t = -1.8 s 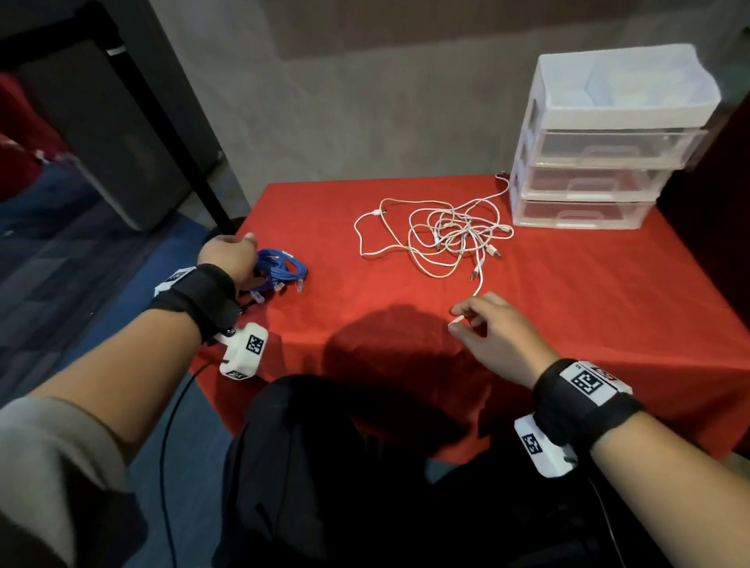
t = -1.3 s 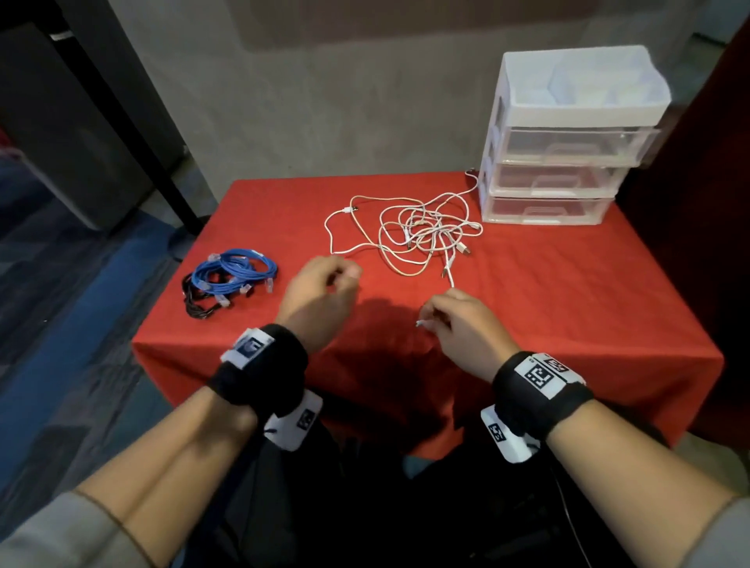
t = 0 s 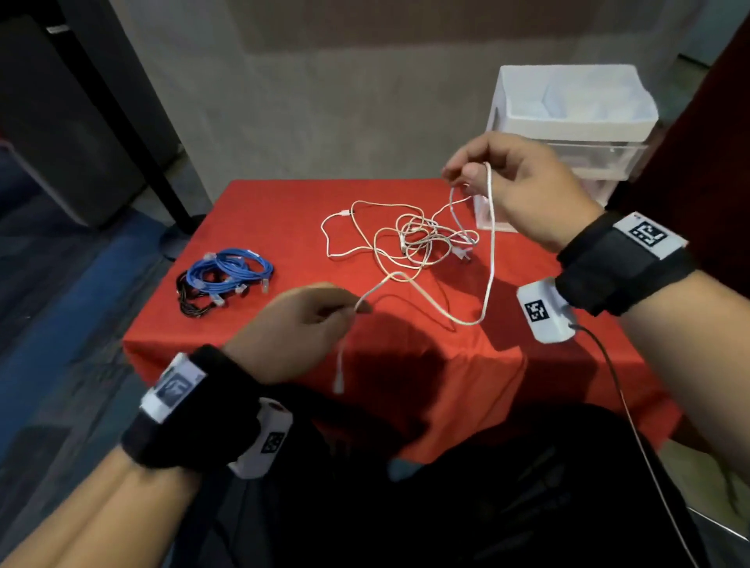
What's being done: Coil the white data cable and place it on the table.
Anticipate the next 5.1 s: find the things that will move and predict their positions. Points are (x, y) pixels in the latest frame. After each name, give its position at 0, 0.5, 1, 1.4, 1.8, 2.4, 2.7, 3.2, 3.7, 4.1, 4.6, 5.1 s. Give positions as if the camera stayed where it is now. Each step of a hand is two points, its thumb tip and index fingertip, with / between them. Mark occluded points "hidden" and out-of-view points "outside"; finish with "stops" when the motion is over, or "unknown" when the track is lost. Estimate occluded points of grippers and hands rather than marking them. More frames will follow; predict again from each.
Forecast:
white data cable: (463, 299) (507, 231) (428, 282) (393, 294) (445, 313) (436, 325) (429, 328) (423, 324) (404, 323) (414, 323) (404, 339) (406, 345)
left hand: (353, 309)/(368, 306) (388, 237)/(402, 253) (394, 243)/(402, 281) (343, 217)/(351, 242) (403, 269)/(403, 310) (408, 309)/(448, 303) (418, 313)/(430, 311) (400, 288)/(407, 297) (391, 278)/(392, 294) (404, 292)/(400, 300) (385, 291)/(406, 318) (399, 306)/(412, 327)
right hand: (470, 174)/(453, 173) (472, 151)/(480, 142) (416, 266)/(413, 282) (427, 305)/(427, 324) (419, 307)/(424, 317) (442, 276)/(443, 286) (432, 280)/(435, 292) (413, 277)/(412, 286) (405, 272)/(397, 289) (415, 271)/(413, 284) (412, 289)/(418, 304) (420, 287)/(425, 310)

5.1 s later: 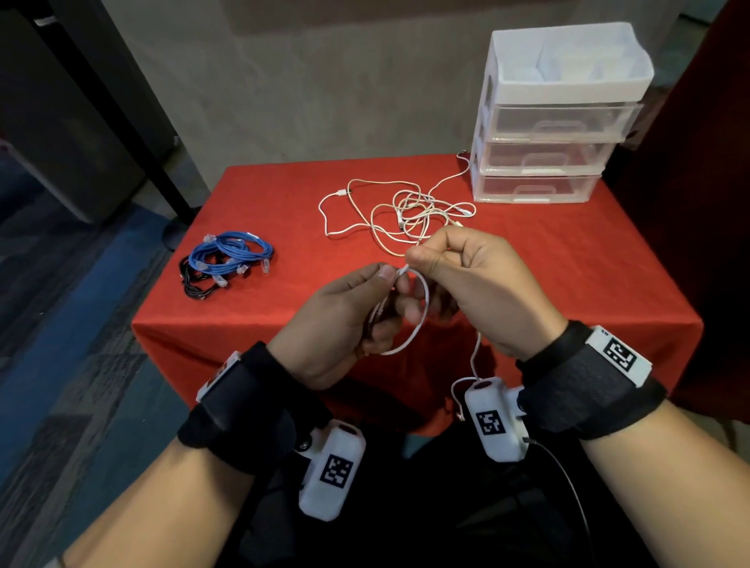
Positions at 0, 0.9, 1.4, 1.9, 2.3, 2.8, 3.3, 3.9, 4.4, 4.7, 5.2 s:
white data cable: (401, 308) (424, 297) (378, 261) (359, 272) (430, 305) (423, 296) (402, 288) (412, 288) (389, 263) (412, 258) (398, 257)
left hand: (393, 270)/(406, 289) (399, 274)/(408, 302) (348, 222)/(357, 241) (342, 224)/(355, 237) (427, 279)/(438, 307) (402, 277)/(419, 293) (375, 269)/(390, 288) (384, 258)/(398, 282) (373, 252)/(382, 257) (399, 257)/(407, 254) (381, 253)/(390, 251)
right hand: (412, 250)/(419, 274) (414, 287)/(422, 294) (421, 297)/(412, 316) (422, 352)/(410, 367) (443, 272)/(436, 281) (442, 259)/(432, 276) (450, 289)/(440, 291) (413, 314)/(409, 304) (449, 299)/(457, 299) (448, 261)/(453, 258) (414, 287)/(410, 284)

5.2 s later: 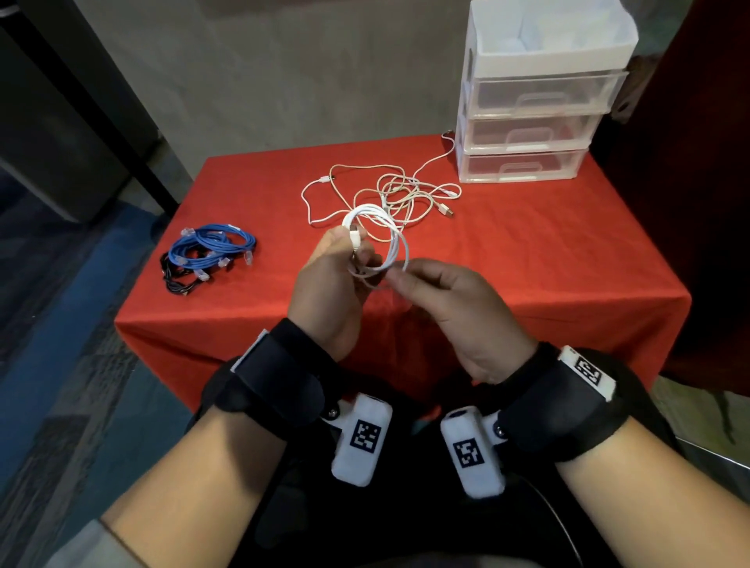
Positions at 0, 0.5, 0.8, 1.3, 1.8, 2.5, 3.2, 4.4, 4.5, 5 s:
white data cable: (375, 241) (394, 300) (396, 291) (393, 283) (392, 287) (397, 288) (366, 291) (244, 261) stops
white data cable: (371, 192) (371, 192) (371, 192) (371, 192) (371, 192) (371, 192) (371, 192) (371, 192) (392, 178) (413, 144)
left hand: (358, 238)/(366, 235) (380, 253)/(396, 269) (375, 242)/(394, 269) (373, 245)/(383, 263) (372, 244)/(394, 272) (379, 248)/(382, 259) (352, 274)/(357, 277) (360, 197)/(362, 201) (387, 199)/(387, 205) (345, 175)/(343, 203)
right hand: (392, 272)/(388, 269) (399, 261)/(399, 258) (416, 240)/(416, 240) (402, 275)/(399, 258) (402, 261)/(399, 257) (407, 257)/(399, 259) (387, 267)/(382, 262) (418, 259)/(414, 244) (408, 238)/(407, 196) (500, 122)/(493, 144)

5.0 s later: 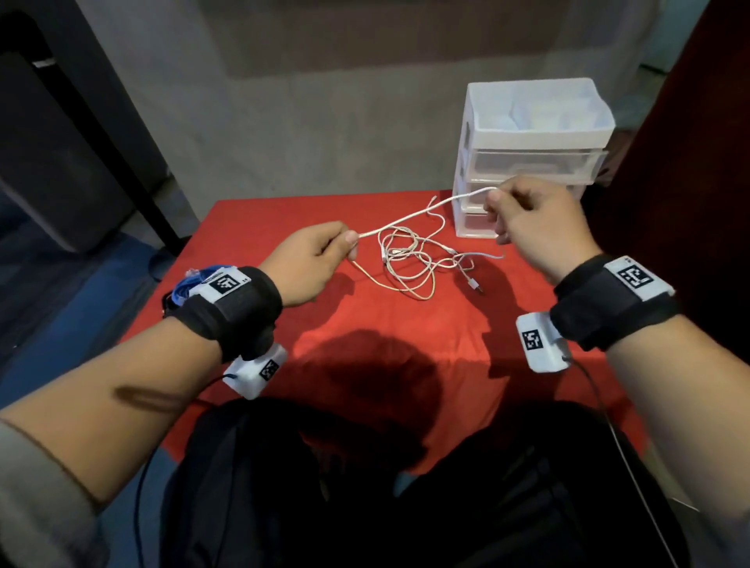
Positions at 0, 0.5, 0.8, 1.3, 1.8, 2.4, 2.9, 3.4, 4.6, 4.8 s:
white data cable: (420, 213) (377, 278) (417, 298) (427, 310) (433, 311) (425, 306) (425, 319) (416, 323) (394, 316) (321, 275)
left hand: (353, 231)/(349, 257) (355, 202)/(368, 222) (415, 251)/(424, 276) (408, 294)/(433, 285) (404, 297)/(412, 298) (401, 283)/(391, 292) (398, 301)/(398, 306) (400, 288)/(409, 300) (391, 294)/(388, 322) (305, 236)/(309, 265)
right hand: (496, 192)/(489, 211) (408, 304)/(416, 314) (414, 270)/(421, 251) (422, 267)/(431, 266) (415, 271)/(436, 270) (412, 272)/(430, 272) (405, 284)/(425, 288) (416, 276)/(427, 279) (456, 304)/(459, 308) (495, 271)/(497, 283)

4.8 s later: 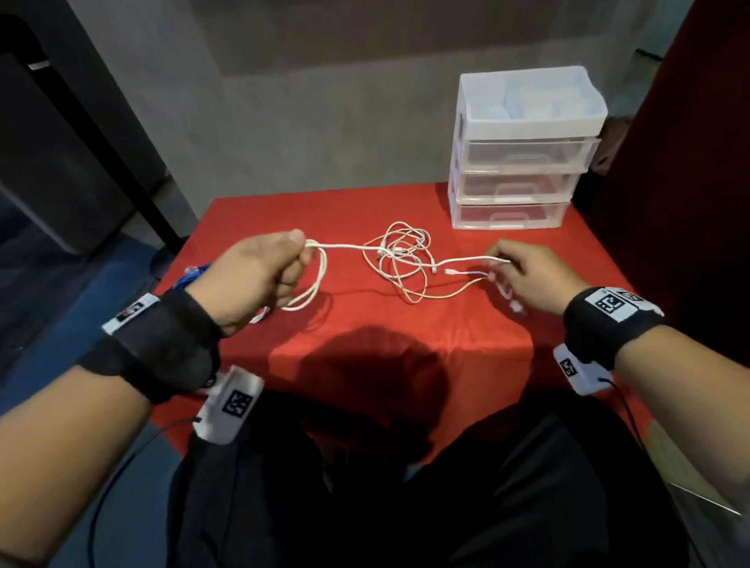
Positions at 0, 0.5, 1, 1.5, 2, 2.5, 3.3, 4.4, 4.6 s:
white data cable: (314, 267) (301, 255) (285, 230) (264, 270) (385, 291) (328, 297) (370, 320) (384, 307) (390, 270)
left hand: (298, 229)/(302, 257) (284, 229)/(286, 242) (251, 217)/(258, 221) (229, 233)/(248, 238) (364, 306)/(375, 334) (309, 263)/(321, 284) (351, 291)/(362, 319) (360, 286)/(370, 300) (368, 251)/(376, 268)
right hand: (489, 261)/(491, 273) (528, 214)/(517, 225) (458, 296)/(457, 296) (404, 371)/(412, 369) (438, 224)/(449, 234) (455, 295)/(456, 300) (388, 295)/(372, 307) (390, 305)/(378, 297) (394, 275)/(383, 258)

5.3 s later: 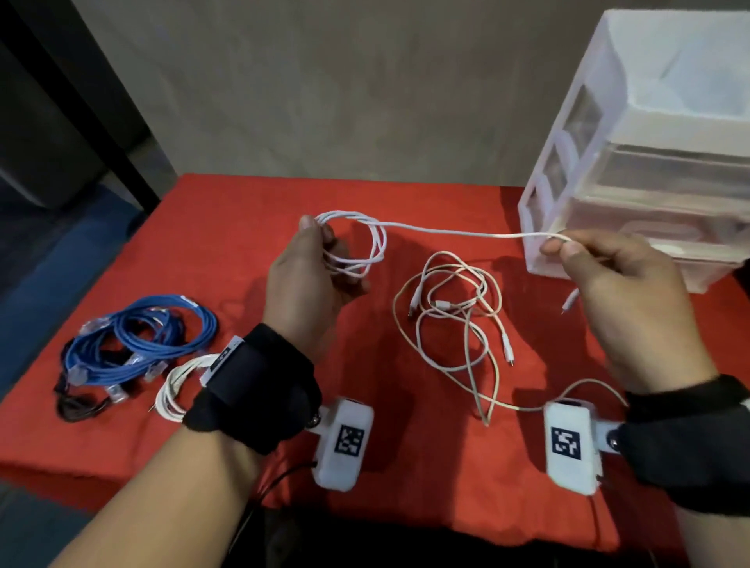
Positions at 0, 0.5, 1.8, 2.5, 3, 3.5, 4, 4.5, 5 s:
white data cable: (355, 242) (445, 264) (452, 300) (459, 312) (468, 315) (460, 303) (468, 292) (459, 283) (451, 278)
left hand: (314, 216)/(338, 238) (410, 233)/(430, 264) (433, 244)/(457, 275) (441, 257)/(446, 284) (442, 260)/(464, 266) (436, 251)/(471, 230) (458, 246)/(459, 267) (463, 252)/(463, 262) (439, 240)/(447, 274)
right hand: (569, 246)/(546, 246) (508, 259)/(517, 248) (447, 290)/(449, 274) (498, 274)/(498, 270) (486, 271)/(486, 275) (449, 292)/(447, 263) (473, 281)/(486, 260) (487, 279)/(496, 245) (452, 297)/(443, 296)

